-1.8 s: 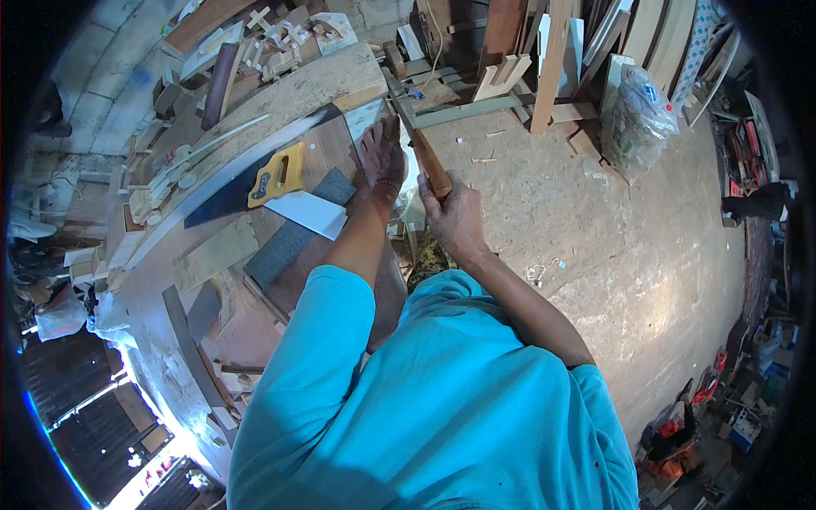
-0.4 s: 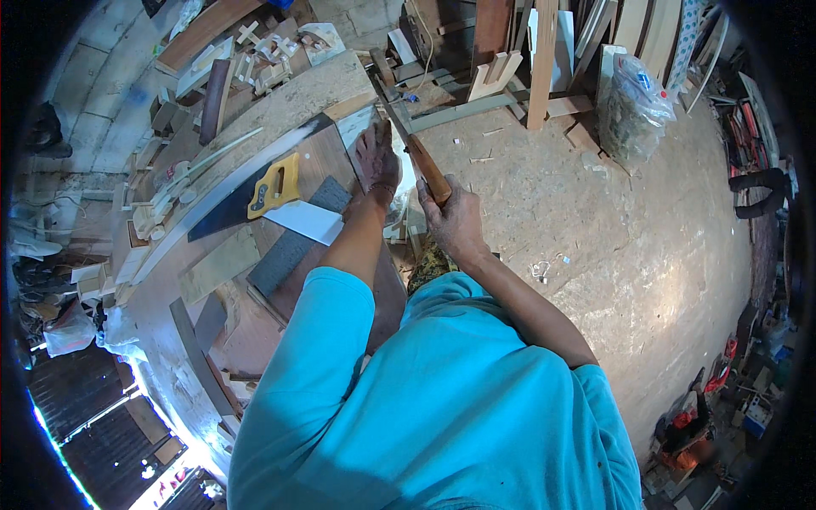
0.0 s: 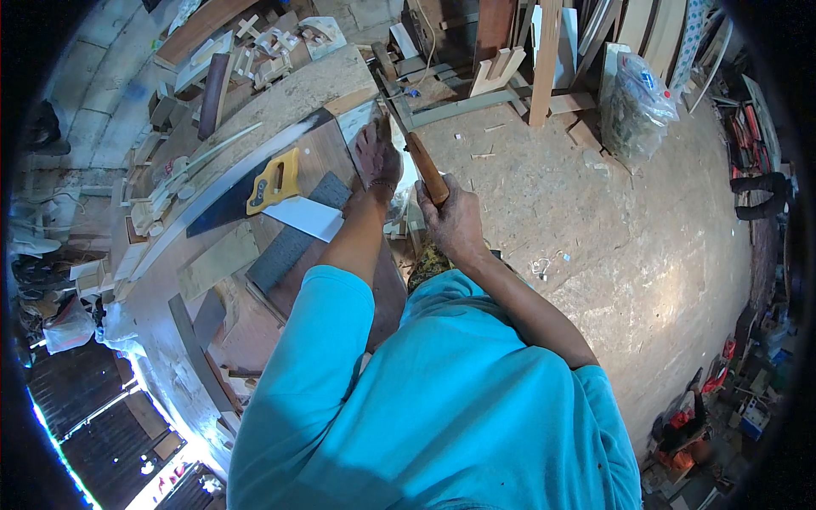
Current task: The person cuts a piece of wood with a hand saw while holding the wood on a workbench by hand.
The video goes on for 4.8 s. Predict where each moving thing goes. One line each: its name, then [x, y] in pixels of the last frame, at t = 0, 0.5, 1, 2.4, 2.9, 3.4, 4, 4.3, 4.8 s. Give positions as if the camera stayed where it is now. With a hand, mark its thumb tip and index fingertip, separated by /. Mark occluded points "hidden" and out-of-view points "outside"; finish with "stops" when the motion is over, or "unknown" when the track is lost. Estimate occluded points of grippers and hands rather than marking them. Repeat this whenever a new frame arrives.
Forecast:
hand saw with brown wooden handle: [412, 139] [399, 123] [406, 131] [406, 128] [417, 142] [399, 121] [412, 132] [400, 113] [392, 110]
left hand: [386, 144]/[389, 117] [385, 143]/[383, 119] [390, 140]/[385, 124] [389, 137]/[385, 120] [386, 129]/[382, 115] [379, 121]/[376, 109] stops
right hand: [420, 189]/[434, 191] [404, 164]/[420, 168] [411, 185]/[425, 175] [417, 171]/[430, 170] [436, 190]/[444, 192] [416, 158]/[429, 164] [429, 175]/[440, 182] [412, 148]/[426, 157] [403, 148]/[416, 153]

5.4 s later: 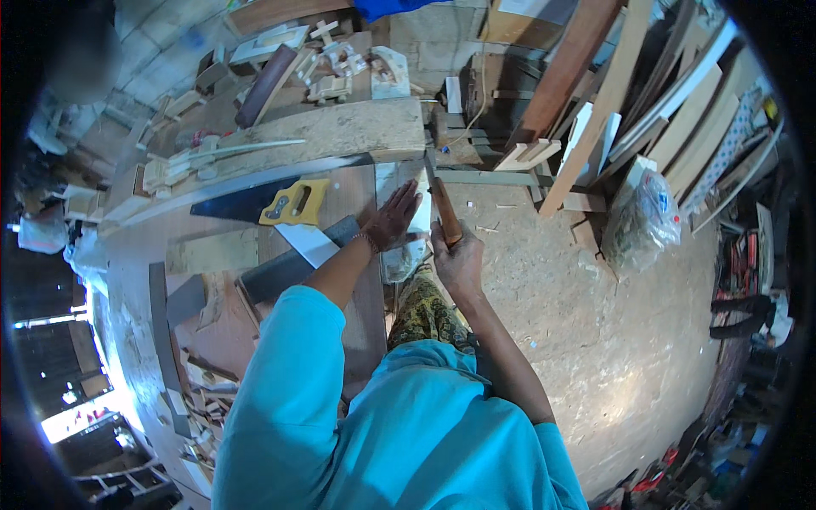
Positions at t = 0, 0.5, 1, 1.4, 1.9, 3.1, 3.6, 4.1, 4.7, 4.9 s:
hand saw with brown wooden handle: [437, 186] [432, 184] [437, 186] [448, 207] [442, 212] [436, 193] [436, 200] [434, 214] [444, 238] [436, 197]
left hand: [420, 236]/[418, 195] [424, 208]/[421, 189] [418, 189]/[422, 164] [412, 190]/[416, 163] [411, 191]/[416, 165] [410, 192]/[419, 166] [410, 190]/[419, 166] [411, 189]/[416, 167] stops
right hand: [436, 227]/[443, 230] [440, 223]/[445, 230] [440, 227]/[450, 235] [448, 263]/[453, 269] [443, 269]/[448, 271] [426, 240]/[438, 244] [433, 249]/[443, 252] [435, 265]/[443, 272] [437, 297]/[446, 298] [430, 240]/[439, 245]

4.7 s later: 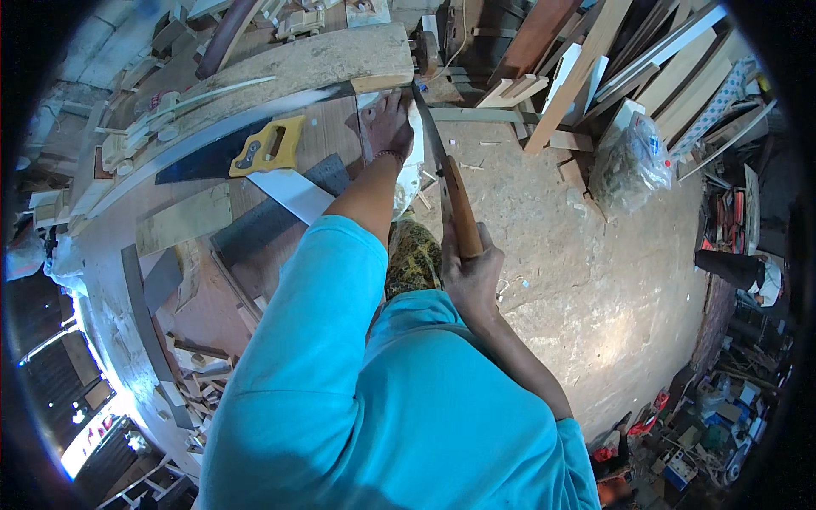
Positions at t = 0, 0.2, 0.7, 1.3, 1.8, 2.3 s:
hand saw with brown wooden handle: [449, 166] [435, 122] [436, 127] [442, 161] [444, 155] [452, 160]
right hand: [445, 234]/[455, 234] [431, 170]/[440, 176] [434, 178]/[445, 182] [441, 221]/[450, 223] [442, 220]/[451, 221] [449, 226]/[460, 219]

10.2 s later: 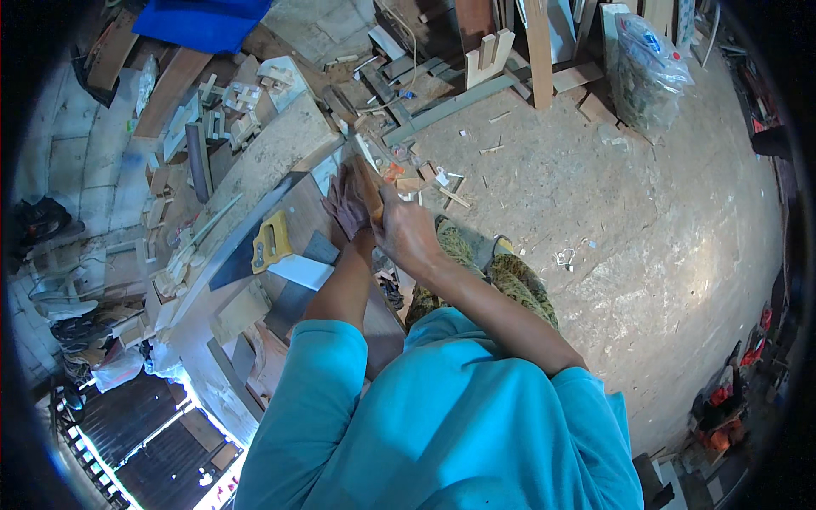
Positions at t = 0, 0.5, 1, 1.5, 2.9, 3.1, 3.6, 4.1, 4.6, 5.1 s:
hand saw with brown wooden handle: [358, 167] [360, 158] [362, 166] [366, 161] [369, 175] [379, 175] [372, 177] [392, 196] [394, 195] [384, 194]
left hand: [366, 185]/[349, 168] [358, 177]/[346, 167] [347, 153]/[332, 164] [345, 157]/[328, 165] [334, 155]/[321, 165] [335, 156]/[322, 166] [341, 158]/[331, 163] unknown
right hand: [379, 218]/[387, 195] [374, 219]/[381, 191] [398, 229]/[396, 212] [396, 232]/[399, 210] [396, 253]/[402, 218] [404, 251]/[414, 218] [401, 248]/[405, 213] [419, 286]/[424, 240] [420, 278]/[431, 247] [416, 271]/[420, 226]

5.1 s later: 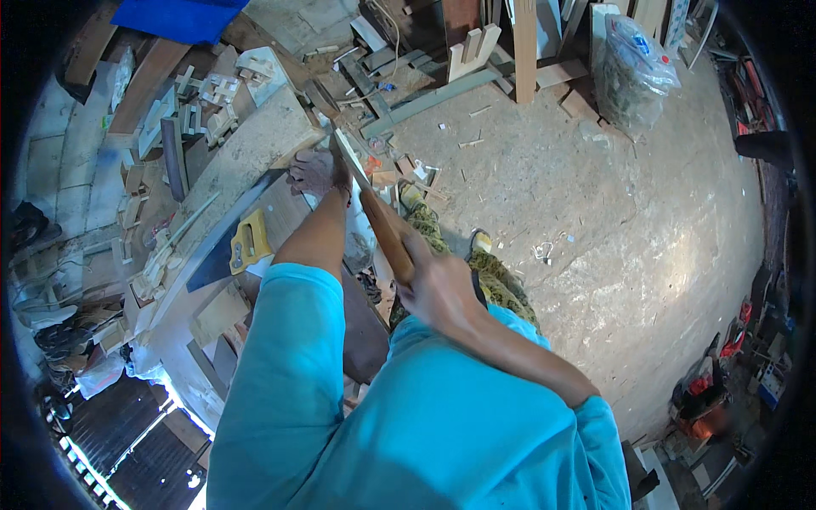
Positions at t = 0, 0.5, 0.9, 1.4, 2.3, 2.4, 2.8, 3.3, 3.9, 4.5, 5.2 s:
hand saw with brown wooden handle: [366, 196] [374, 186] [380, 199] [360, 177] [365, 182] [351, 178] [362, 186] [354, 192] [351, 195] [357, 180] [367, 191]
left hand: [325, 153]/[311, 162] [325, 152]/[312, 162] [317, 147]/[303, 159] [317, 146]/[303, 155] [316, 146]/[303, 159] [310, 150]/[297, 162] [314, 145]/[299, 154] [305, 149]/[296, 159] [306, 152]/[298, 158] [327, 146]/[315, 147] [316, 150]/[304, 154]
right hand: [399, 274]/[403, 229] [401, 265]/[408, 235] [406, 281]/[418, 246] [384, 253]/[391, 215] [390, 267]/[395, 225] [379, 252]/[384, 210] [391, 271]/[398, 230] [383, 275]/[390, 236] [377, 279]/[387, 243] [391, 262]/[396, 225] [399, 276]/[410, 242]

